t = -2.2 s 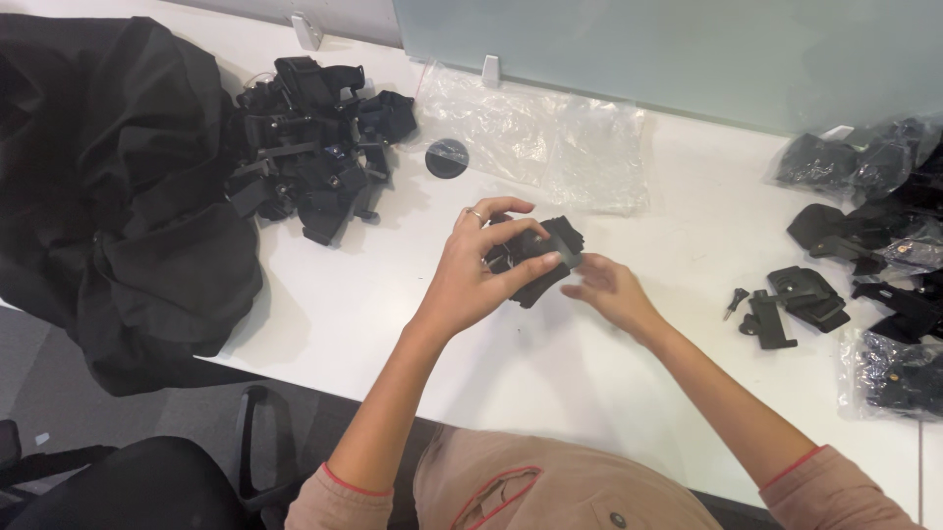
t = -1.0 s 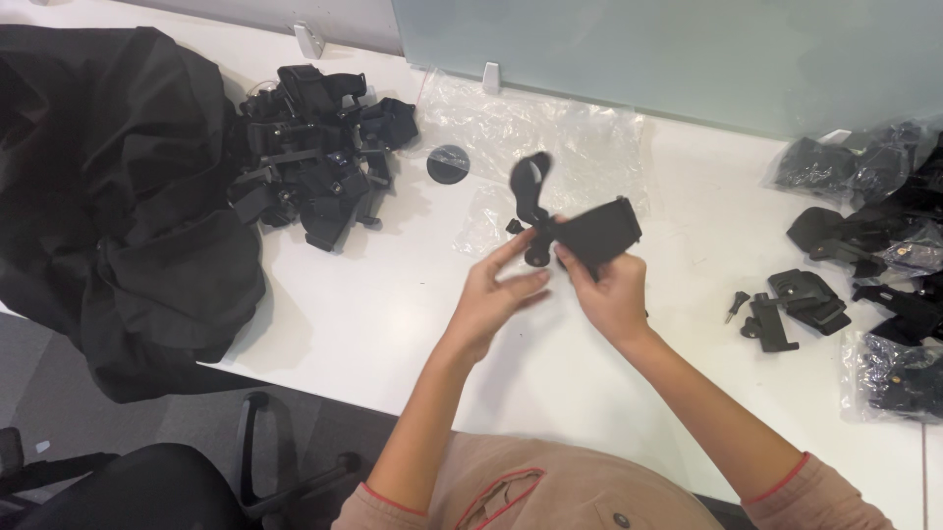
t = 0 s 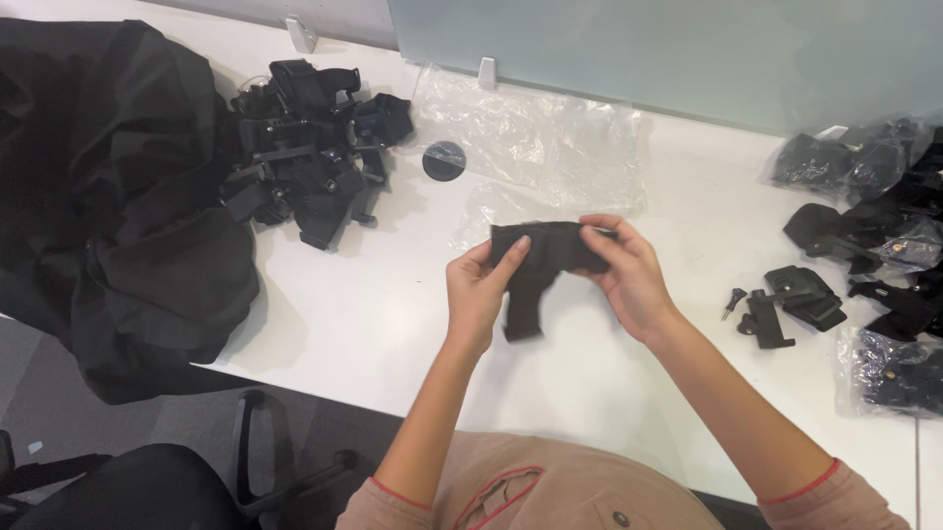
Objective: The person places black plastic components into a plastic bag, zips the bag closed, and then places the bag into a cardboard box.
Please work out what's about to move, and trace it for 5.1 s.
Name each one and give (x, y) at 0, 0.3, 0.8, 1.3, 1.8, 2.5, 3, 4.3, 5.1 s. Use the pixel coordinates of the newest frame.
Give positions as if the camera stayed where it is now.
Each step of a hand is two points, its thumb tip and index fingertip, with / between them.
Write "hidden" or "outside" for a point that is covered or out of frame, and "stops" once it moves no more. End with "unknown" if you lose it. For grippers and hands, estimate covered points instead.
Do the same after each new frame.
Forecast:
black strap mount: (539, 262) (523, 250) (520, 252) (553, 290) (587, 292) (622, 266) (575, 246) (560, 256) (560, 266)
clear plastic zip bag: (501, 215) (501, 215) (501, 215) (501, 215) (501, 215) (552, 220) (506, 247) (495, 270) (540, 258)
left hand: (522, 246)/(527, 239) (523, 239)/(513, 218) (490, 232)/(509, 232) (549, 318)/(549, 279) (574, 320)/(580, 311) (522, 243)/(531, 238) (525, 264)/(539, 211) (537, 289)/(563, 229) (523, 284)/(534, 257)
right hand: (592, 234)/(583, 221) (530, 284)/(547, 236) (570, 240)/(616, 197) (593, 260)/(552, 294) (598, 285)/(581, 286) (655, 250)/(622, 256) (616, 218)/(578, 225) (579, 256)/(570, 242) (562, 283)/(576, 259)

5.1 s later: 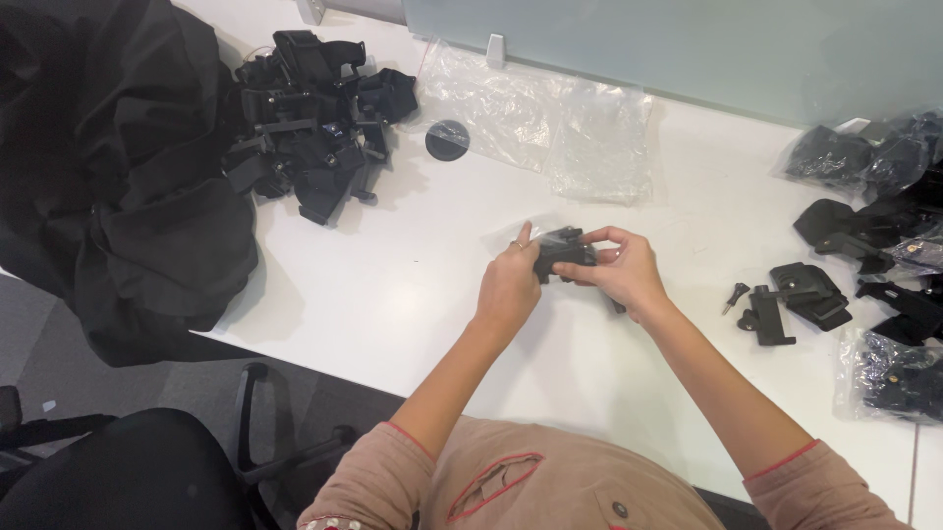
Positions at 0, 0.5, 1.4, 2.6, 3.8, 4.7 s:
black plastic phone clamp: (616, 303) hidden hidden (622, 242) hidden hidden
clear plastic zip bag: (530, 244) (566, 243) (557, 246) (554, 248) (556, 259) (548, 261)
left hand: (523, 272)/(535, 245) (541, 268)/(552, 230) (528, 280)/(562, 253) (525, 257)/(542, 214) (530, 256)/(530, 252) (512, 260)/(513, 256)
right hand: (561, 272)/(578, 248) (566, 273)/(601, 251) (589, 250)/(590, 237) (659, 248)/(655, 247) (596, 270)/(599, 263) (601, 255)/(601, 251)

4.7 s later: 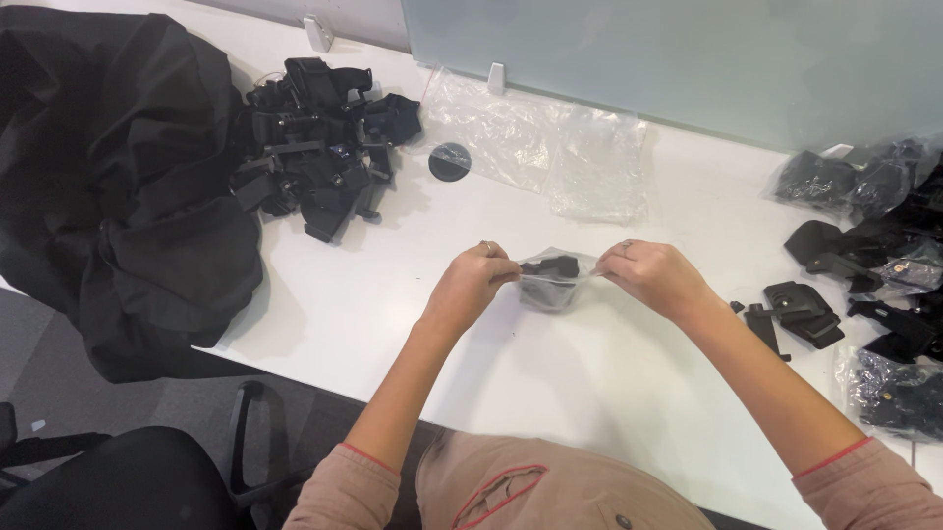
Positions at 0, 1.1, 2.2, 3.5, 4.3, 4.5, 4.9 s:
black strap mount: (548, 280) (551, 277) (554, 277) (563, 290) (571, 305) (595, 321) (720, 365)
clear plastic zip bag: (553, 278) (556, 276) (557, 276) (565, 287) (576, 301) (599, 313) (731, 337)
left hand: (516, 278)/(517, 274) (525, 270)/(520, 250) (533, 266)/(529, 261) (559, 275)/(559, 271) (583, 297)/(548, 288) (640, 300)/(595, 299) (774, 294)/(755, 326)
right hand: (603, 273)/(603, 269) (604, 263)/(600, 251) (590, 273)/(588, 265) (575, 286)/(580, 275) (606, 288)/(651, 285) (643, 284)/(686, 294) (769, 334)/(677, 301)

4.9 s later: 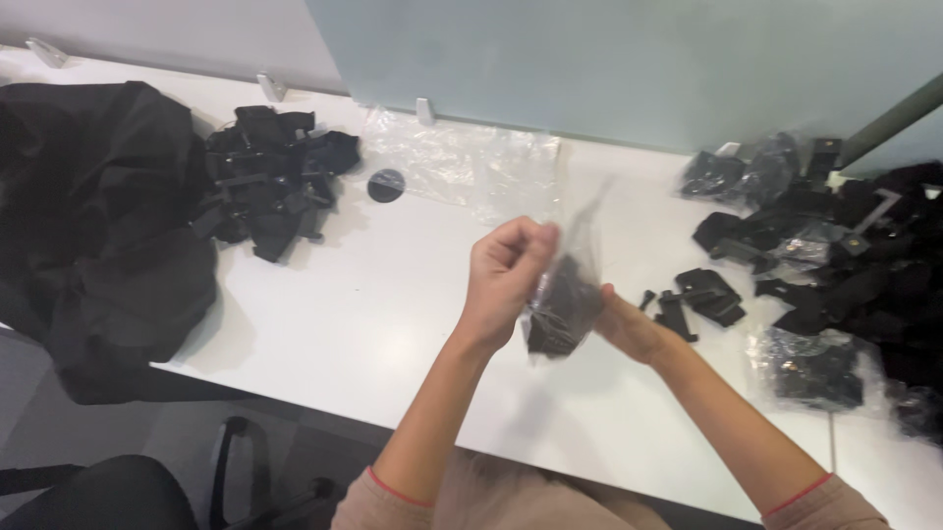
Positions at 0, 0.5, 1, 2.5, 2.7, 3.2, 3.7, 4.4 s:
black strap mount: (560, 312) (683, 320) outside outside outside outside outside hidden
clear plastic zip bag: (566, 287) (676, 301) (934, 403) outside outside outside outside outside
left hand: (550, 230)/(550, 261) (601, 285)/(641, 256) outside/(881, 380) outside outside outside outside outside
right hand: (611, 287)/(555, 276) (708, 340)/(710, 309) outside outside outside outside outside outside

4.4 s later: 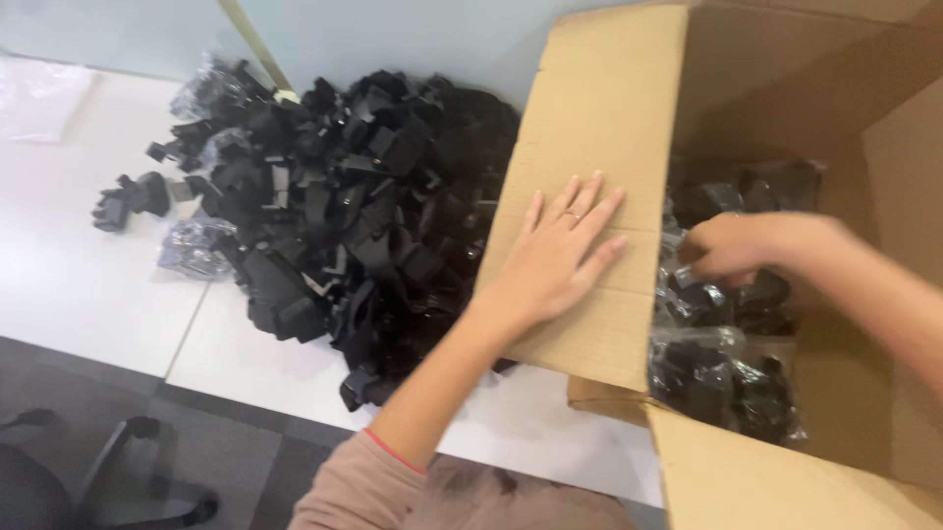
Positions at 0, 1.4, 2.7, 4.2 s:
left hand: (617, 247)/(613, 192) outside outside outside
right hand: (694, 275)/(685, 261) outside outside outside

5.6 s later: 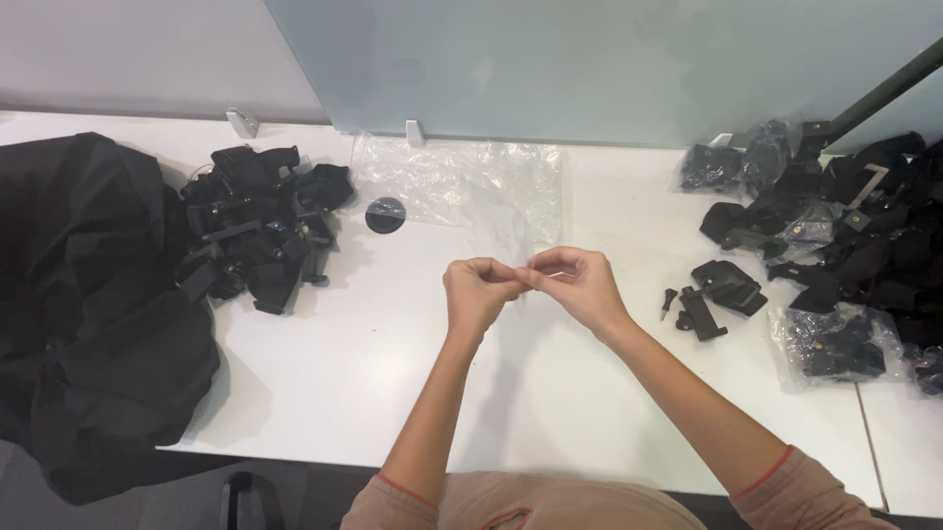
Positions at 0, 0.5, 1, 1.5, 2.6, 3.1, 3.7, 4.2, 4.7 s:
clear plastic zip bag: (508, 247) (508, 233) (488, 270) (489, 326) stops
black strap mount with phone clamp: (326, 187) (326, 187) (326, 187) (326, 187) (352, 232) (457, 263) (493, 282) (492, 293) (488, 297)
left hand: (529, 278)/(517, 280) (464, 265)/(459, 264) (475, 285)/(470, 289) (370, 273)/(338, 242) (352, 230)/(337, 225) (458, 272)/(448, 246) (493, 299)/(475, 255) (496, 312)/(475, 289) (503, 312)/(480, 299)
right hand: (527, 274)/(530, 270) (551, 265)/(552, 269) (517, 282)/(524, 276) (552, 283)/(549, 286) (486, 281)/(481, 274) (452, 284)/(457, 237) (514, 258)/(494, 256) (506, 272)/(496, 285) (500, 276)/(488, 286)

